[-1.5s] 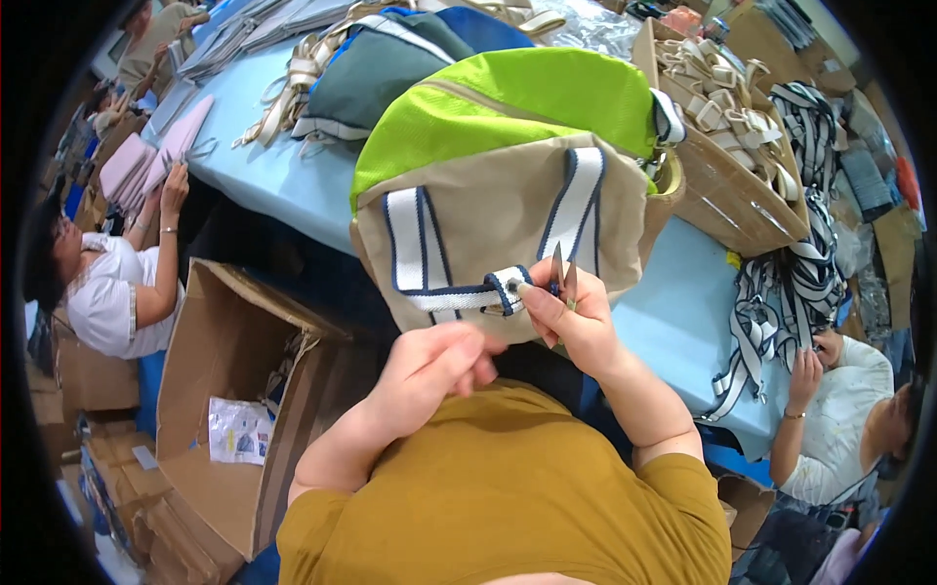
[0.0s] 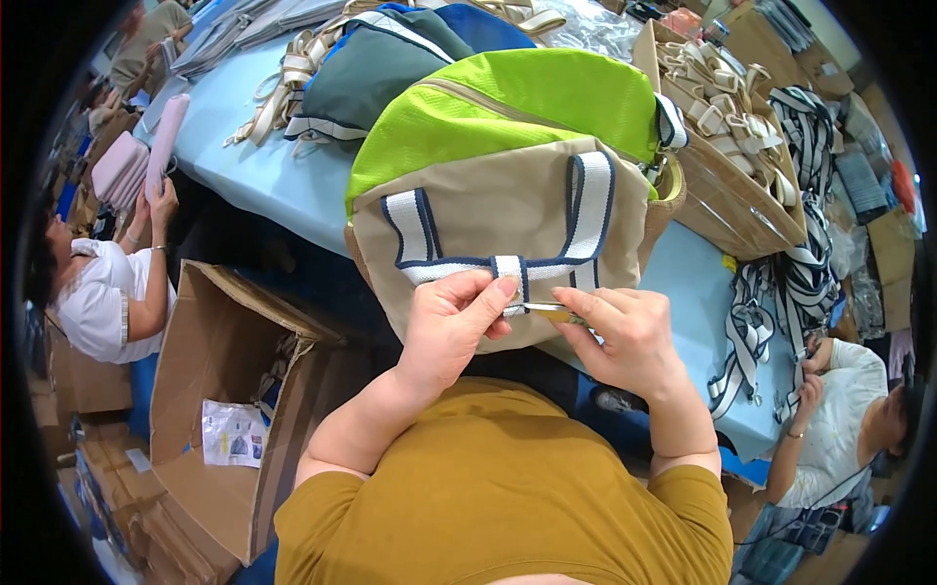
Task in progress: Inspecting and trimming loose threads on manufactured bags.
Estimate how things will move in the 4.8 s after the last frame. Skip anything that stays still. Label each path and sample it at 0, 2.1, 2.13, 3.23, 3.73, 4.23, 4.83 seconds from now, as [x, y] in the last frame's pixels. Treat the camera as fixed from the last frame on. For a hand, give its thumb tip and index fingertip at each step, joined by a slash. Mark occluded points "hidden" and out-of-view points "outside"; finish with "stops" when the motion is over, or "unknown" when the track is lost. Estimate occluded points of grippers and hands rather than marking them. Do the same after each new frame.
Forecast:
lime green and beige duffel bag: [505, 197] [505, 199] [506, 199] [588, 239] [619, 249] [613, 260] [646, 258]
thread snips: [550, 310] [657, 176] [660, 178] [736, 321] [781, 406] hidden hidden
left hand: [510, 280]/[517, 291] [368, 199]/[372, 184] [372, 200]/[378, 187] [599, 278]/[612, 194] [599, 342]/[630, 315] [496, 234]/[521, 186] [523, 212]/[539, 186]
right hand: [570, 324]/[566, 299] [650, 184]/[648, 197] [654, 187]/[650, 197] [723, 309]/[719, 306] [765, 373]/[761, 365] [659, 320]/[665, 312] [664, 340]/[671, 326]

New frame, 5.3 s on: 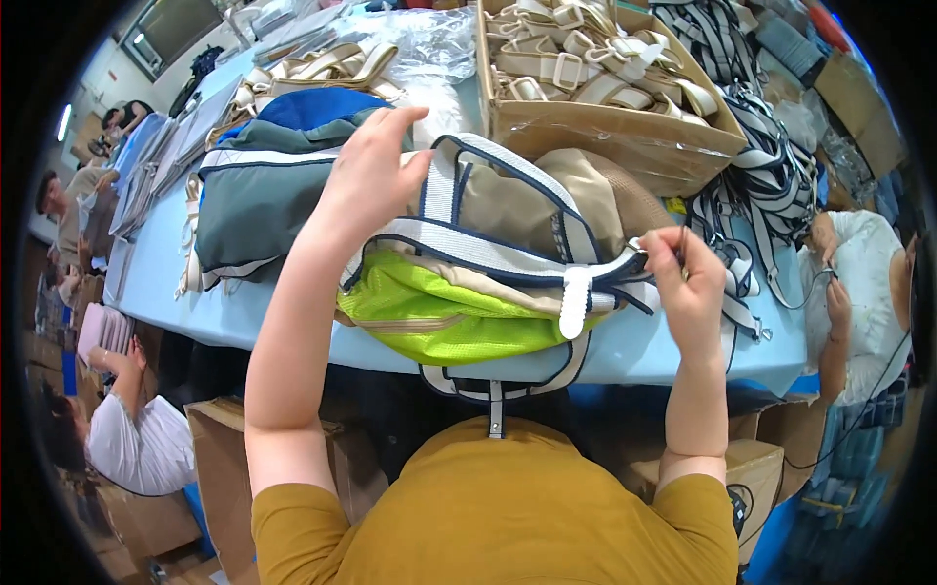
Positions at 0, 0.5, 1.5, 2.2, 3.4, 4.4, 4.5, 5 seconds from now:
lime green and beige duffel bag: [498, 256] [487, 258] [486, 269] [519, 262] [488, 285] [501, 310] [498, 309] [485, 275]
thread snips: [682, 246] [602, 192] [638, 230] [618, 217] [643, 254] [665, 387] [616, 375] [614, 350]
left hand: [429, 157]/[429, 113] [440, 170]/[451, 147] [452, 229]/[451, 246] [406, 233]/[425, 250] [497, 458]/[497, 450] [524, 293]/[541, 305] [529, 293]/[544, 305] [442, 307]/[451, 293]
right hand: [652, 242]/[645, 248] [583, 196]/[575, 210] [593, 234]/[600, 199] [616, 230]/[630, 260] [610, 264]/[607, 261] [634, 367]/[635, 345] [596, 363]/[605, 326] [599, 253]/[595, 244]

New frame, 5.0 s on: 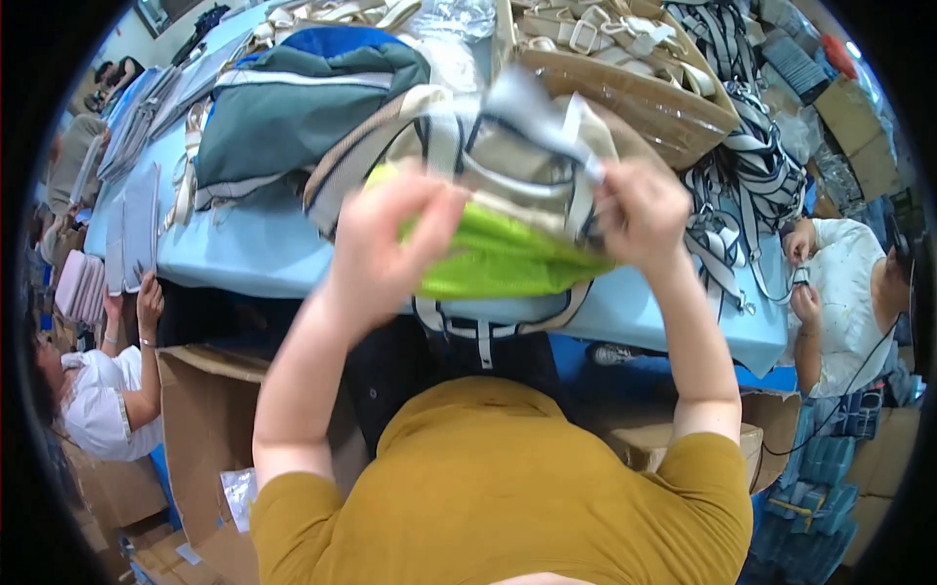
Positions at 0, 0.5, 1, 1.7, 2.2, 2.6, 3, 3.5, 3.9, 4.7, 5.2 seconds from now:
lime green and beige duffel bag: [490, 190] [496, 163] [476, 192] [486, 196] [479, 191] [483, 190] [481, 193] [488, 186] stops
thread snips: [614, 278] [607, 258] [601, 241] [599, 353] [586, 332] [579, 330] [564, 331] [570, 349] [577, 307] [574, 277] [546, 240]
left hand: [451, 202]/[459, 196] [409, 169]/[410, 142] [425, 344]/[414, 320] [456, 324]/[480, 317] [459, 300]/[488, 299] [476, 319]/[505, 323] [487, 332]/[507, 340] [493, 329]/[510, 339] [484, 319]/[486, 300] [474, 350]/[479, 307] [503, 325]/[510, 328]
right hand: [601, 180]/[599, 169] [599, 161]/[596, 151] [592, 221]/[573, 198] [570, 342]/[559, 333] [566, 334]/[566, 311] [545, 335]/[549, 330] [539, 331]/[540, 325] [533, 337]/[535, 328] [546, 301]/[545, 312] [561, 267]/[558, 287] [522, 241]/[522, 251]

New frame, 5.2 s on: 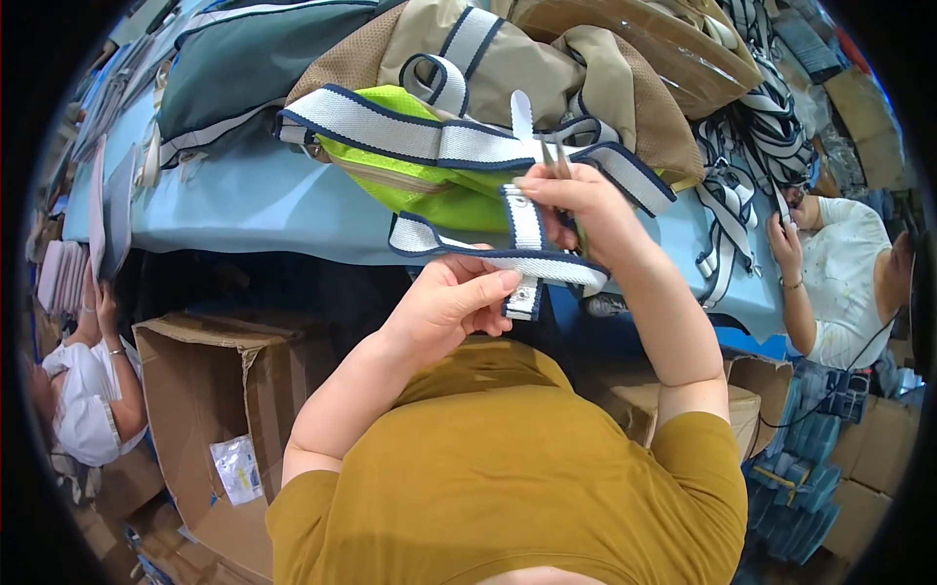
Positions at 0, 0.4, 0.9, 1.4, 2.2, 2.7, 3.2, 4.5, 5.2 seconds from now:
lime green and beige duffel bag: [490, 117] [492, 114] [485, 117] [484, 115] [487, 118] [491, 116] [462, 126] [487, 118] [491, 111]
thread snips: [562, 178] [621, 279] [550, 298] [546, 293] [672, 287] [683, 242] [676, 271] stops
left hand: [509, 275]/[515, 279] [508, 259]/[514, 259] [507, 266]/[511, 260] [507, 266]/[512, 260] [493, 332]/[494, 318] [465, 343]/[468, 323] [488, 334]/[494, 318] [465, 306]/[483, 289] [471, 221]/[485, 195]
right hand: [531, 180]/[530, 192] [616, 290]/[620, 254] [566, 316]/[559, 280] [564, 312]/[561, 281] [656, 291]/[657, 257] [697, 241]/[702, 226] [573, 144]/[574, 125] [517, 144]/[524, 133] [584, 207]/[581, 197]

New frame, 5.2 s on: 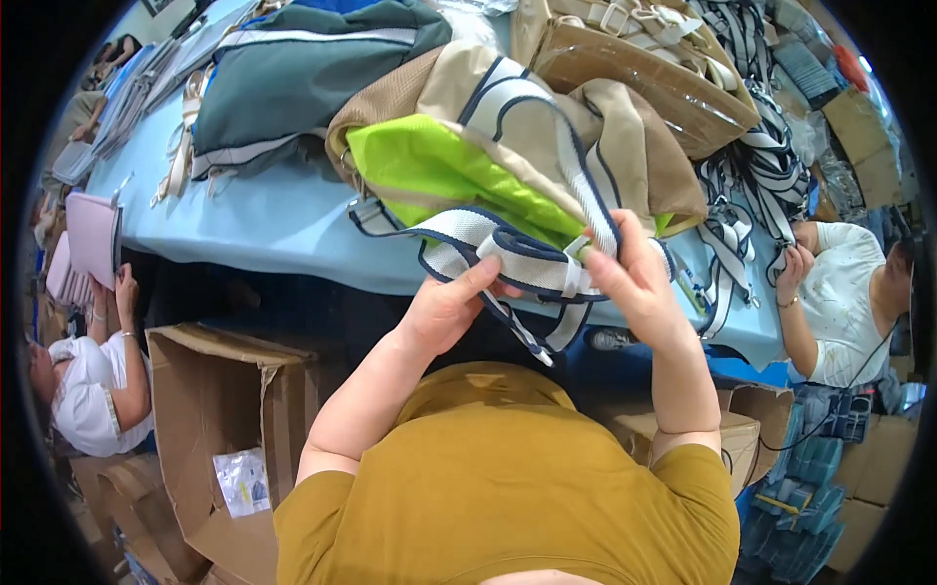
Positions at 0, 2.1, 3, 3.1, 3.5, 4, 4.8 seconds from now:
thread snips: [690, 290] [690, 290] [690, 290] [690, 290] [644, 270] [554, 167] [553, 232]
left hand: [492, 260]/[504, 236] [509, 277]/[504, 268] [517, 235]/[521, 226] [514, 235]/[520, 225] [508, 250]/[507, 245] [497, 246]/[496, 245] [517, 253]/[517, 253]
right hand: [593, 250]/[590, 240] [555, 303]/[558, 297] [669, 270]/[679, 276] [682, 270]/[686, 280] [612, 265]/[619, 237] [541, 184]/[529, 168] [570, 258]/[552, 217]

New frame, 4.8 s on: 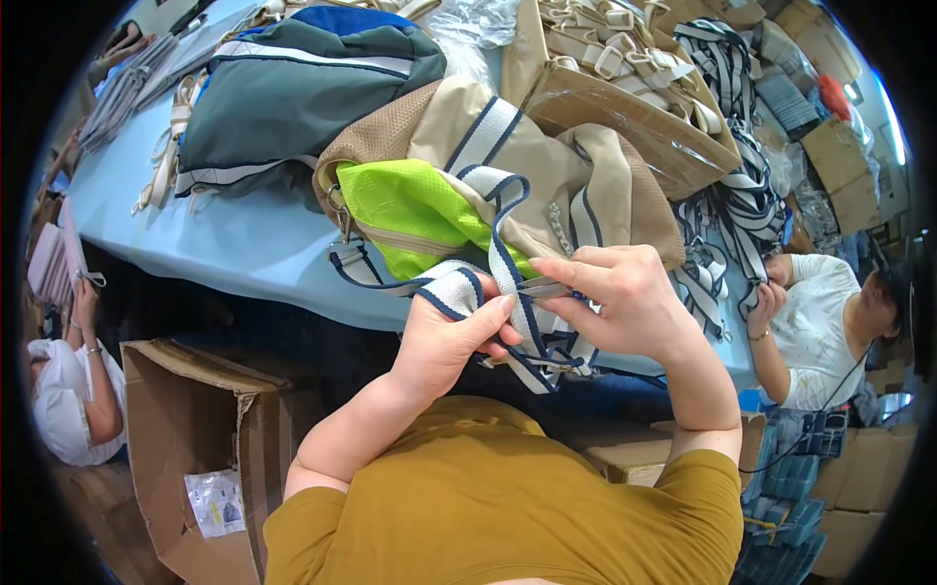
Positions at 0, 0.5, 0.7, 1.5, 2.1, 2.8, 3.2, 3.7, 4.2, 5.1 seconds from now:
lime green and beige duffel bag: [498, 193] [506, 204] [527, 216] [512, 214] [500, 210] [508, 206] [512, 208] [509, 208] [513, 205] [510, 197]
thread snips: [548, 287] [677, 277] [689, 355] [664, 317] stops
left hand: [505, 298]/[504, 297] [464, 282]/[471, 278] [452, 269]/[463, 266] [442, 276]/[461, 276] [497, 333]/[496, 307] [493, 350]/[477, 315] [503, 316]/[510, 321] [496, 313]/[509, 308] [519, 320]/[528, 295] [528, 317]/[540, 290]
right hand: [556, 304]/[542, 265] [660, 291]/[670, 252] [698, 310]/[706, 304] [641, 330]/[645, 316] [534, 361]/[518, 339] [529, 361]/[510, 345] [536, 347]/[508, 318] [566, 326]/[559, 345] [548, 332]/[563, 334] [567, 316]/[572, 318]

